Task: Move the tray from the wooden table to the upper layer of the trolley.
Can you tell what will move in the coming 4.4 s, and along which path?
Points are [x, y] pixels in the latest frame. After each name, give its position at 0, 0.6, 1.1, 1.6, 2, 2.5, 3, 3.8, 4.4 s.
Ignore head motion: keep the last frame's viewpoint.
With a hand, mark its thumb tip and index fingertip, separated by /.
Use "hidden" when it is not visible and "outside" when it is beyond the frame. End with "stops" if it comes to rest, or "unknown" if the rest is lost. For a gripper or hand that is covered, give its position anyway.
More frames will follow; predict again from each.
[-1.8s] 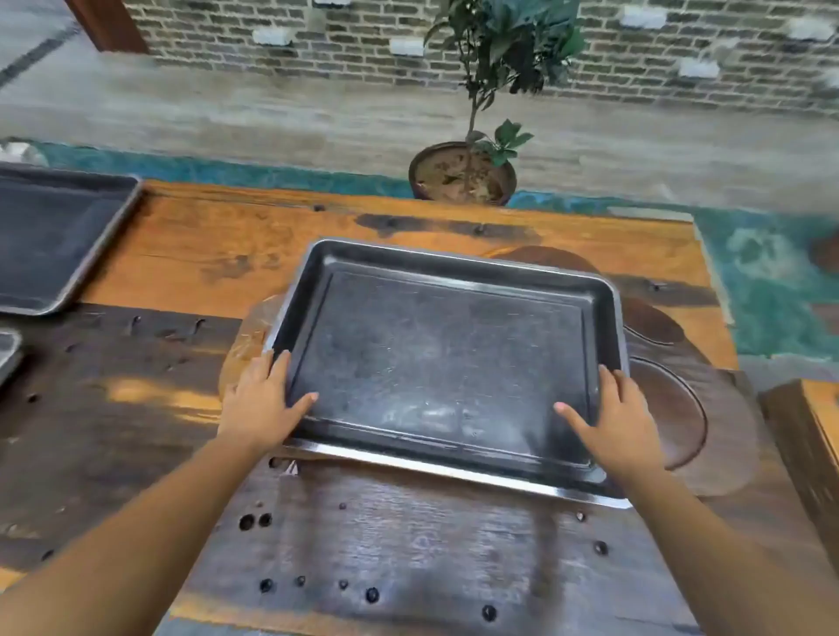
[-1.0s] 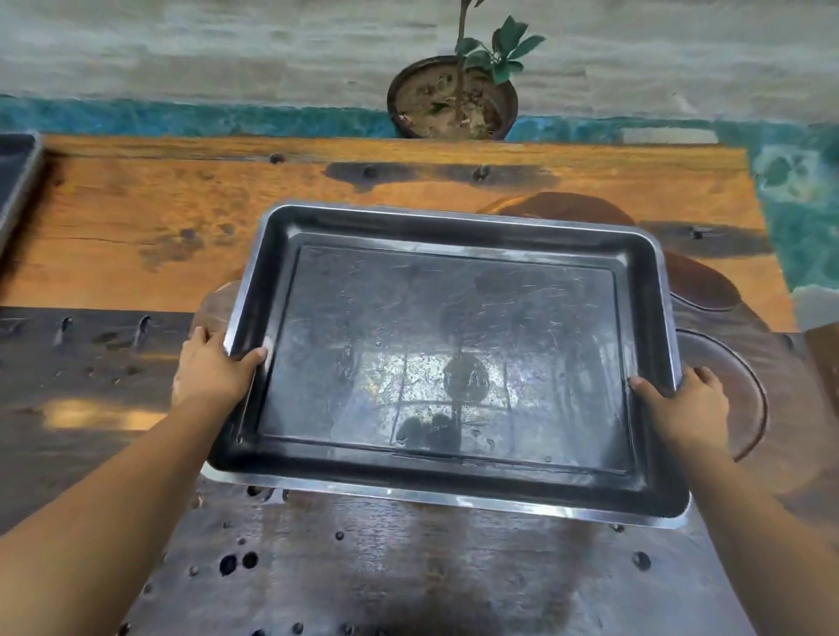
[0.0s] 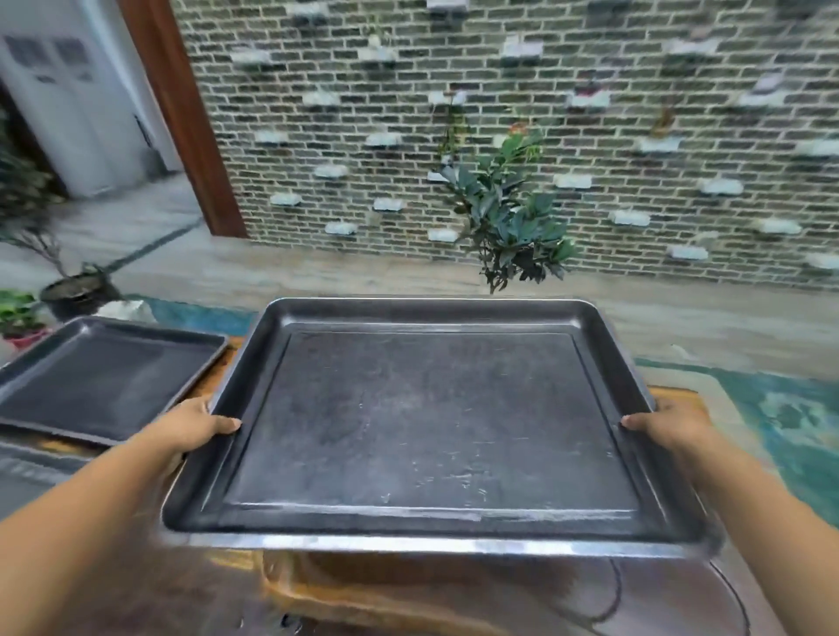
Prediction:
dark steel tray: [433, 420] [102, 525] outside hidden hidden hidden hidden hidden hidden
left hand: [236, 429]/[235, 420] outside unknown
right hand: [621, 423]/[629, 420] [364, 404]/[358, 392] outside outside outside outside unknown

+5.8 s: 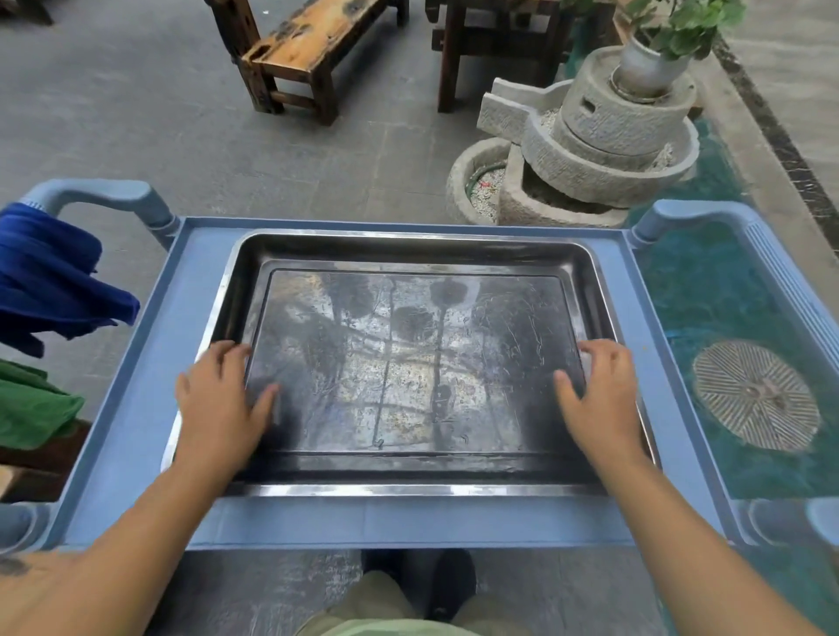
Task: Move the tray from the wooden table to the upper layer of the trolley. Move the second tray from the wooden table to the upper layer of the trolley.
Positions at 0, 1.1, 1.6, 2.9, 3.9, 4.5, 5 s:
dark steel tray: [416, 359] [413, 359] [393, 374] [358, 377] hidden hidden hidden
left hand: [272, 388]/[247, 351] [371, 493]/[348, 426] [393, 507]/[354, 443] [452, 447]/[452, 421] unknown
right hand: [559, 375]/[580, 348] [503, 456]/[511, 402] [515, 427]/[504, 385] [574, 471]/[594, 431] unknown

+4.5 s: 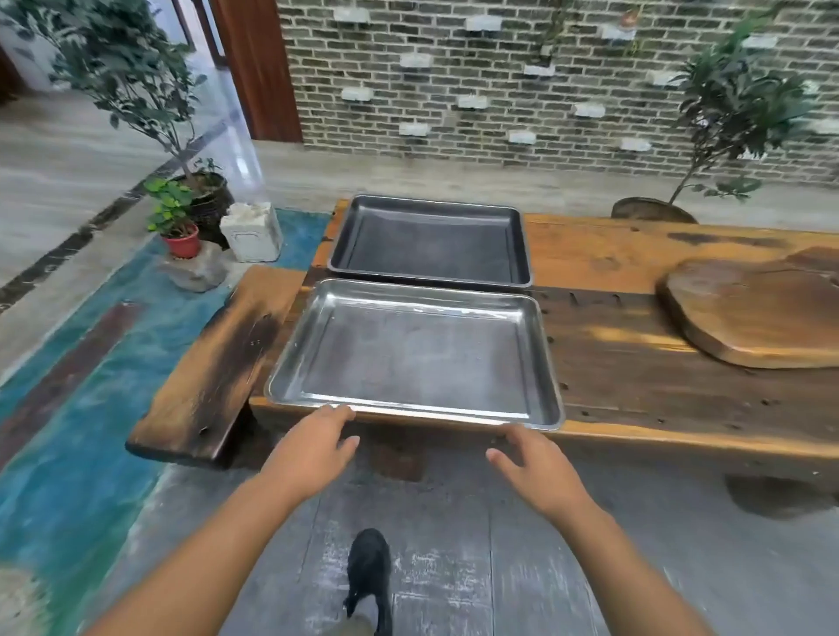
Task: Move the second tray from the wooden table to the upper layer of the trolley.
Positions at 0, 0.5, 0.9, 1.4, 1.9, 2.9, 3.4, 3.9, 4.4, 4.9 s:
shiny wet steel tray: [417, 354] [417, 354] [417, 354] [418, 355] [419, 360] [394, 214] [310, 201] [126, 317] outside hidden
left hand: [358, 434]/[355, 413] [350, 349]/[349, 344] [329, 330]/[314, 311] [314, 347]/[283, 332] [308, 350]/[295, 343] [244, 225]/[251, 206] [119, 258]/[120, 235] outside unknown
right hand: [489, 451]/[497, 432] [483, 373]/[498, 362] [518, 361]/[531, 345] [536, 375]/[559, 364] [537, 378]/[549, 376] [544, 223]/[549, 215] [461, 182]/[455, 174] [292, 219]/[279, 212] outside outside

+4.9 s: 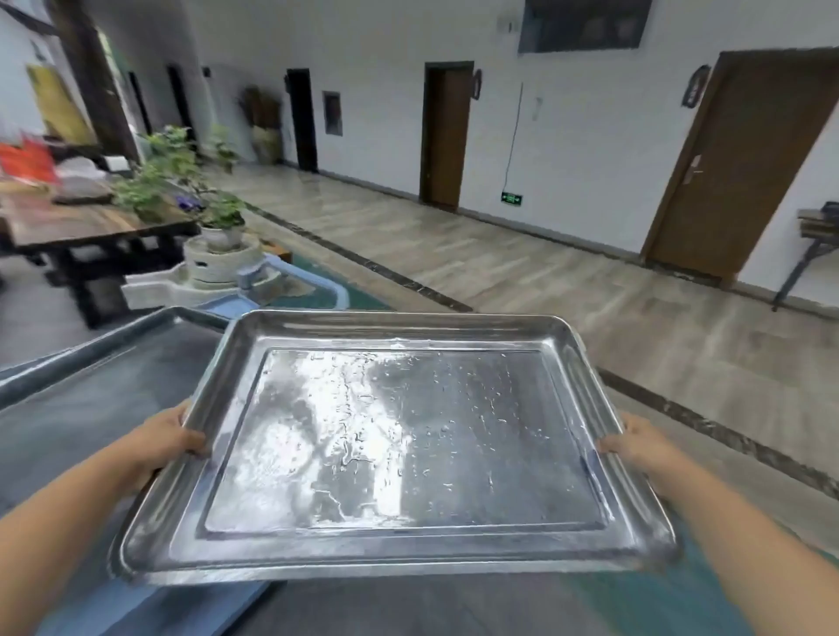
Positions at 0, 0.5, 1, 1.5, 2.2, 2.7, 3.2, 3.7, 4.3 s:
shiny wet steel tray: [404, 441] [294, 462] [245, 526] [261, 616] [226, 573] [226, 521] [203, 507] [198, 498] [195, 499]
left hand: [193, 461]/[204, 437] [20, 623]/[9, 596] outside outside outside outside [63, 606]/[55, 605] [61, 598]/[49, 596] [54, 582]/[39, 582]
right hand: [599, 452]/[594, 427] [453, 389]/[447, 366] [402, 415]/[390, 399] [407, 481]/[399, 475] [365, 468]/[365, 454] [328, 439]/[327, 438] [302, 439]/[304, 425] [289, 433]/[295, 421] [279, 432]/[289, 423]

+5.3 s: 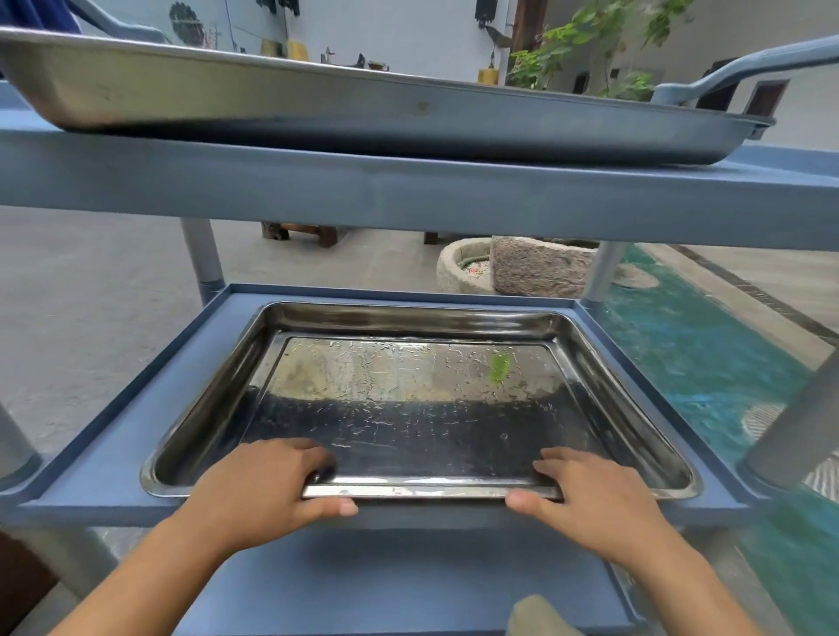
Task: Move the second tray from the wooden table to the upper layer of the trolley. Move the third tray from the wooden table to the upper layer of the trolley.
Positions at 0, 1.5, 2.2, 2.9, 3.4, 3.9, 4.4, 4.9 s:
shiny wet steel tray: [419, 397] [398, 378] [411, 349] hidden hidden hidden hidden hidden
left hand: [353, 507]/[338, 458] [406, 467]/[358, 456] [407, 458]/[355, 445] [289, 354]/[266, 327] unknown
right hand: [510, 497]/[536, 468] [523, 424]/[528, 404] [520, 422]/[520, 383] [692, 301]/[665, 320] unknown

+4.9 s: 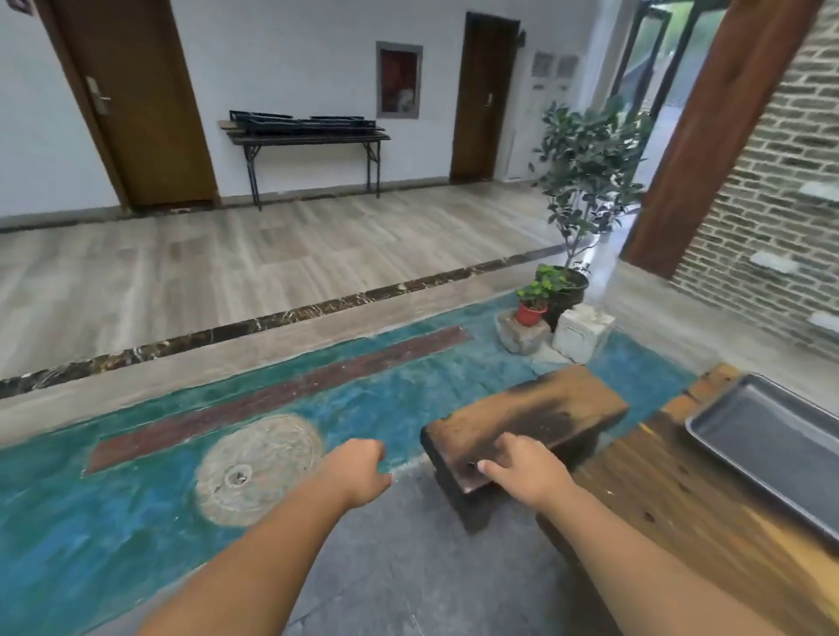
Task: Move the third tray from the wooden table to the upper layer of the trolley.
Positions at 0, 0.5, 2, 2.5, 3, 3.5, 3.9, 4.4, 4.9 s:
dark matte steel tray: [780, 446] [780, 446] [780, 446] outside outside outside outside [634, 350] [370, 342]
left hand: [392, 472]/[380, 455] [695, 487]/[675, 465] [751, 426]/[727, 395] [715, 419]/[706, 409] [724, 385]/[723, 377] [734, 315]/[747, 308] [667, 317]/[677, 307] [469, 363]/[467, 342] [156, 445]/[146, 423]
right hand: [478, 462]/[499, 455] outside outside outside outside outside outside [820, 387]/[818, 379] [526, 318]/[527, 309]

